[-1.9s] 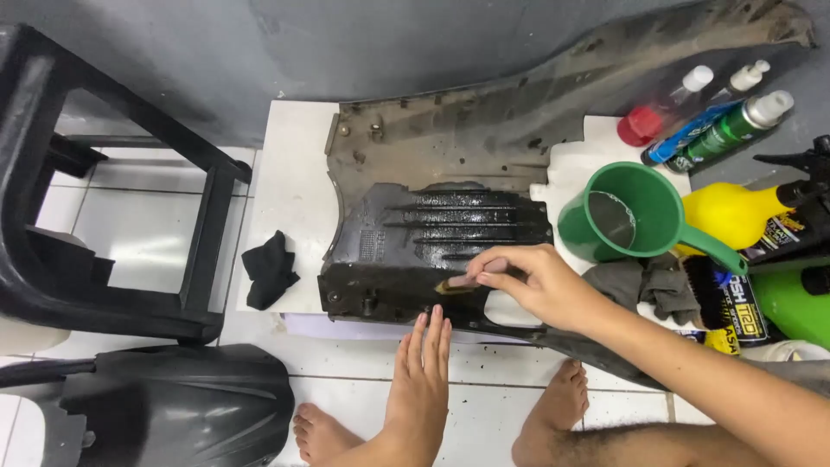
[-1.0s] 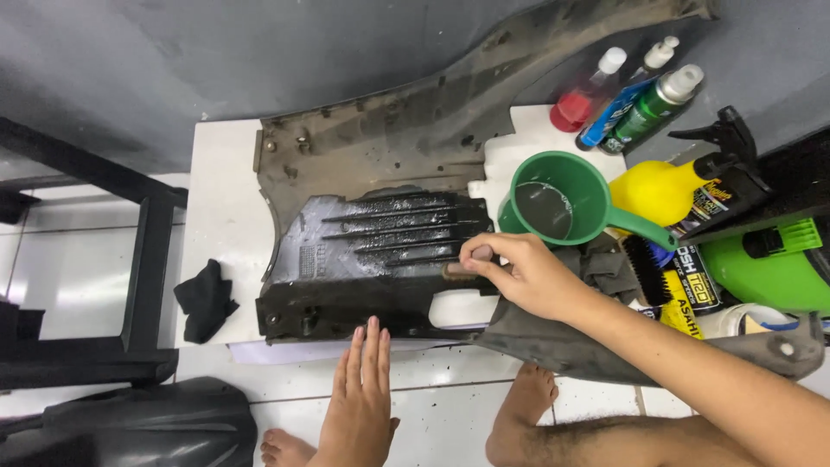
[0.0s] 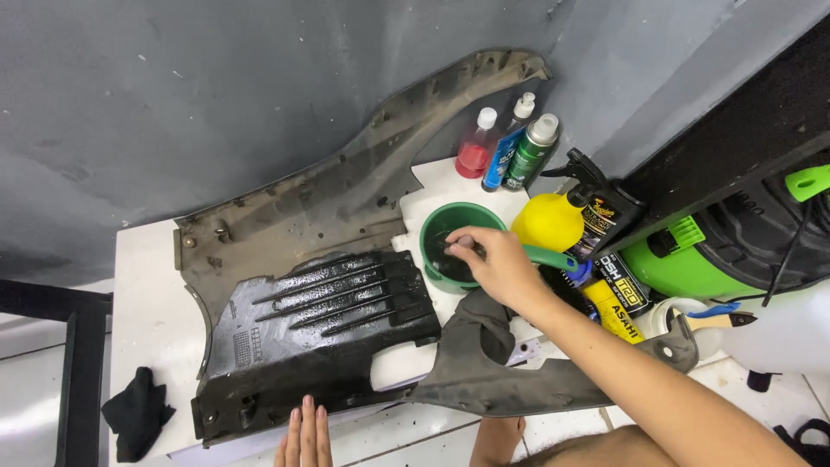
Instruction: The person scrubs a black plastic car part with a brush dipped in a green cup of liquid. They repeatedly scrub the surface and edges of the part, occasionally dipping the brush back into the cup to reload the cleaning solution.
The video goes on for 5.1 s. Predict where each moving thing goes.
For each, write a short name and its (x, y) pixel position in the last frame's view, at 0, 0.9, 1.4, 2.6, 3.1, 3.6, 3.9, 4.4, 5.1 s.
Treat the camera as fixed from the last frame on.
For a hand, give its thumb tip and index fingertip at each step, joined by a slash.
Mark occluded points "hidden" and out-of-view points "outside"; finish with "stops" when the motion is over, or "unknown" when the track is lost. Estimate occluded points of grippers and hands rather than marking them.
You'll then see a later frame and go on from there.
small paintbrush with pale handle: (460, 245) (455, 246) (460, 236) (467, 240) (462, 240) (457, 234) (455, 244) (385, 255) (351, 246)
left hand: (318, 435)/(320, 407) (318, 433)/(324, 405) (321, 437)/(323, 405) outside/(323, 408) outside/(327, 404) outside/(329, 406) outside/(332, 407) (345, 442)/(331, 402) (338, 434)/(328, 400)
right hand: (451, 249)/(446, 242) (447, 249)/(445, 248) (461, 232)/(455, 232) (466, 225)/(464, 229) (462, 229)/(459, 232) (460, 220)/(462, 222) (448, 227)/(451, 226) (386, 245)/(386, 243) (351, 256)/(343, 253)

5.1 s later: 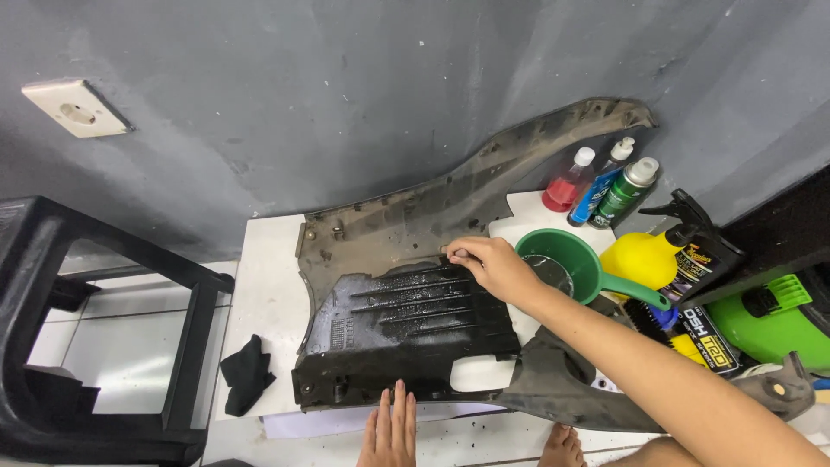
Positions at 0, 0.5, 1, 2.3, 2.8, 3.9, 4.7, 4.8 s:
small paintbrush with pale handle: (455, 252) (467, 248) (471, 255) (472, 240) (482, 234) (459, 241) (449, 246) (441, 260)
right hand: (455, 260)/(447, 257) (470, 247)/(466, 246) (467, 239)/(468, 239) (477, 209)/(479, 218) (478, 210)/(482, 216) (451, 241)/(453, 237) (451, 256)/(444, 250) (442, 267)/(437, 264)

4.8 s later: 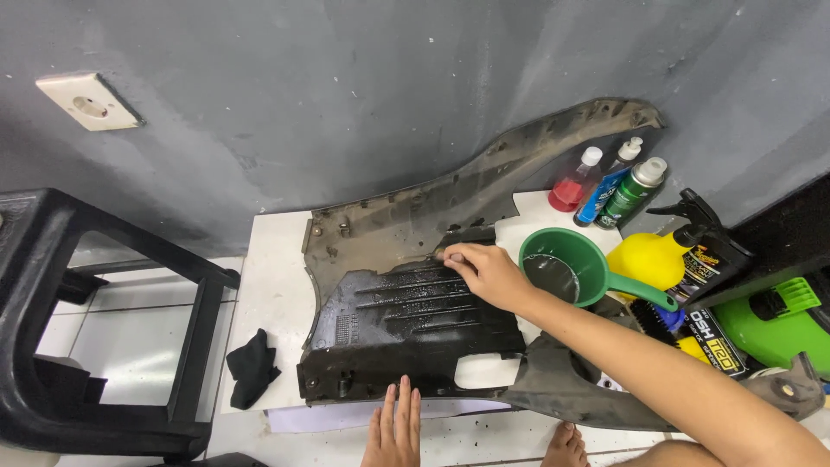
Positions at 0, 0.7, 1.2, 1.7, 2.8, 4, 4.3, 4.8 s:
small paintbrush with pale handle: (449, 256) (415, 283) (440, 237) (418, 268) (405, 269) (391, 266) (395, 237) (363, 284)
right hand: (450, 263)/(444, 260) (425, 272)/(418, 272) (447, 256)/(431, 235) (436, 250)/(432, 250) (406, 289)/(395, 280) (412, 238)/(411, 238) (398, 247)/(393, 237) (376, 264)/(374, 263)

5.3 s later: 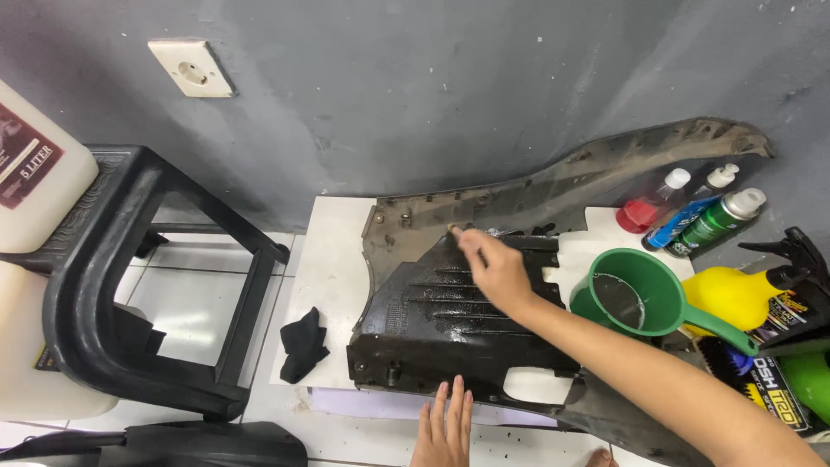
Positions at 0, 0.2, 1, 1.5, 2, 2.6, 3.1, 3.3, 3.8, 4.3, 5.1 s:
small paintbrush with pale handle: (458, 235) (443, 261) (457, 236) (459, 233) (451, 230) (465, 241) (477, 224) (481, 214) (480, 235) (487, 208) (503, 214)
left hand: (468, 433)/(469, 392) (467, 428)/(469, 392) (466, 431)/(468, 390) (467, 429)/(468, 390) (465, 398)/(466, 385) (466, 396)/(468, 382) (467, 396)/(463, 381) (465, 396)/(464, 380) (465, 396)/(458, 379) (462, 400)/(466, 382) (463, 397)/(456, 381)
right hand: (463, 246)/(457, 239) (449, 286)/(434, 298) (458, 262)/(450, 263) (473, 233)/(467, 227) (464, 258)/(454, 261) (478, 267)/(468, 273) (486, 248)/(471, 241) (493, 248)/(479, 243) (493, 268)/(478, 265) (499, 245)/(486, 241) (512, 245)/(498, 245)

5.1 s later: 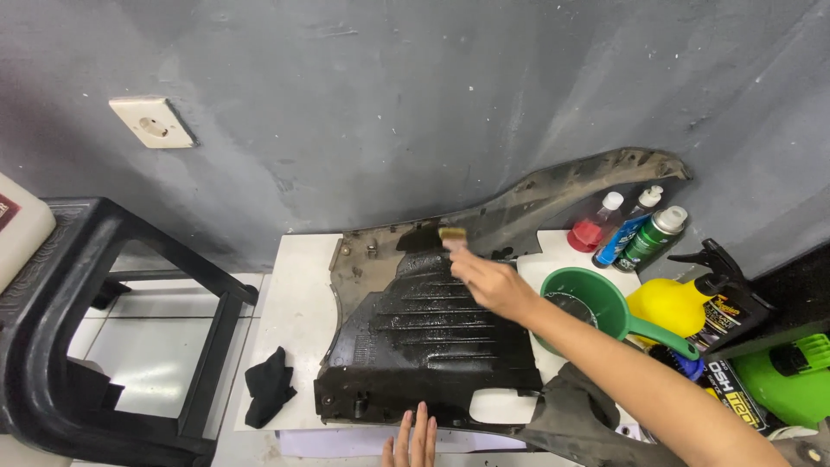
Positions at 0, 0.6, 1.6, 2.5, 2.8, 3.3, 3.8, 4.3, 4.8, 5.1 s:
small paintbrush with pale handle: (455, 243) (458, 240) (467, 265) (503, 242) (470, 258) (491, 248) (521, 237) (467, 265) (473, 258) (426, 309)
left hand: (435, 427)/(426, 411) (431, 431)/(432, 411) (431, 431)/(430, 411) (423, 436)/(430, 413) (428, 434)/(429, 413) (413, 442)/(428, 414) (416, 438)/(429, 413) (415, 442)/(428, 414) (420, 449)/(428, 416) (425, 449)/(430, 415)
right hand: (467, 271)/(453, 273) (470, 270)/(454, 269) (468, 290)/(456, 280) (510, 237)/(510, 236) (465, 262)/(464, 259) (489, 257)/(485, 250) (528, 224)/(527, 225) (459, 291)/(448, 286) (471, 283)/(457, 287) (441, 287)/(435, 289)

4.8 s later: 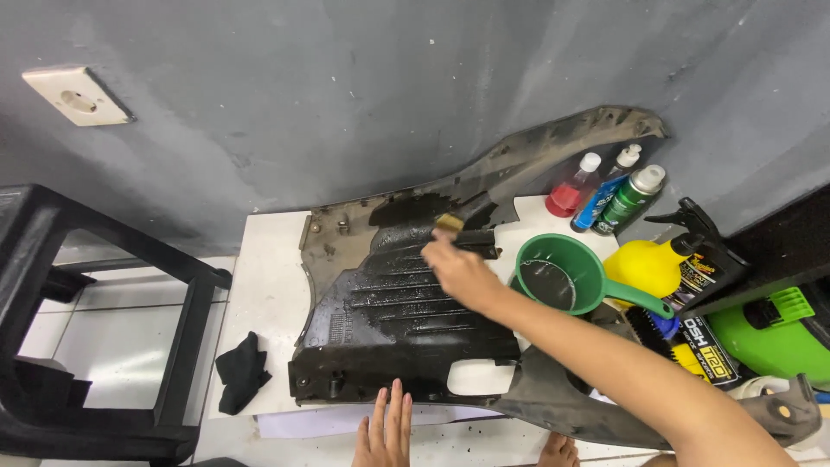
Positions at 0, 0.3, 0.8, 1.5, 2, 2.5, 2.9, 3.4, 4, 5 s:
small paintbrush with pale handle: (445, 231) (397, 287) (432, 255) (423, 226) (389, 291) (389, 309) (406, 276) (387, 290) (381, 280) (331, 314)
left hand: (400, 425)/(406, 393) (403, 426)/(407, 392) (404, 430)/(409, 394) (410, 440)/(413, 395) (412, 439)/(413, 395) (416, 420)/(403, 376) (357, 399)/(294, 319) (343, 399)/(279, 353) (333, 379)/(298, 340) (323, 376)/(304, 339)
right hand: (445, 257)/(430, 263) (411, 264)/(406, 266) (438, 278)/(422, 280) (426, 238)/(422, 231) (398, 284)/(390, 285) (399, 322)/(394, 320) (413, 284)/(406, 270) (394, 301)/(383, 297) (387, 293)/(370, 281) (342, 335)/(319, 317)

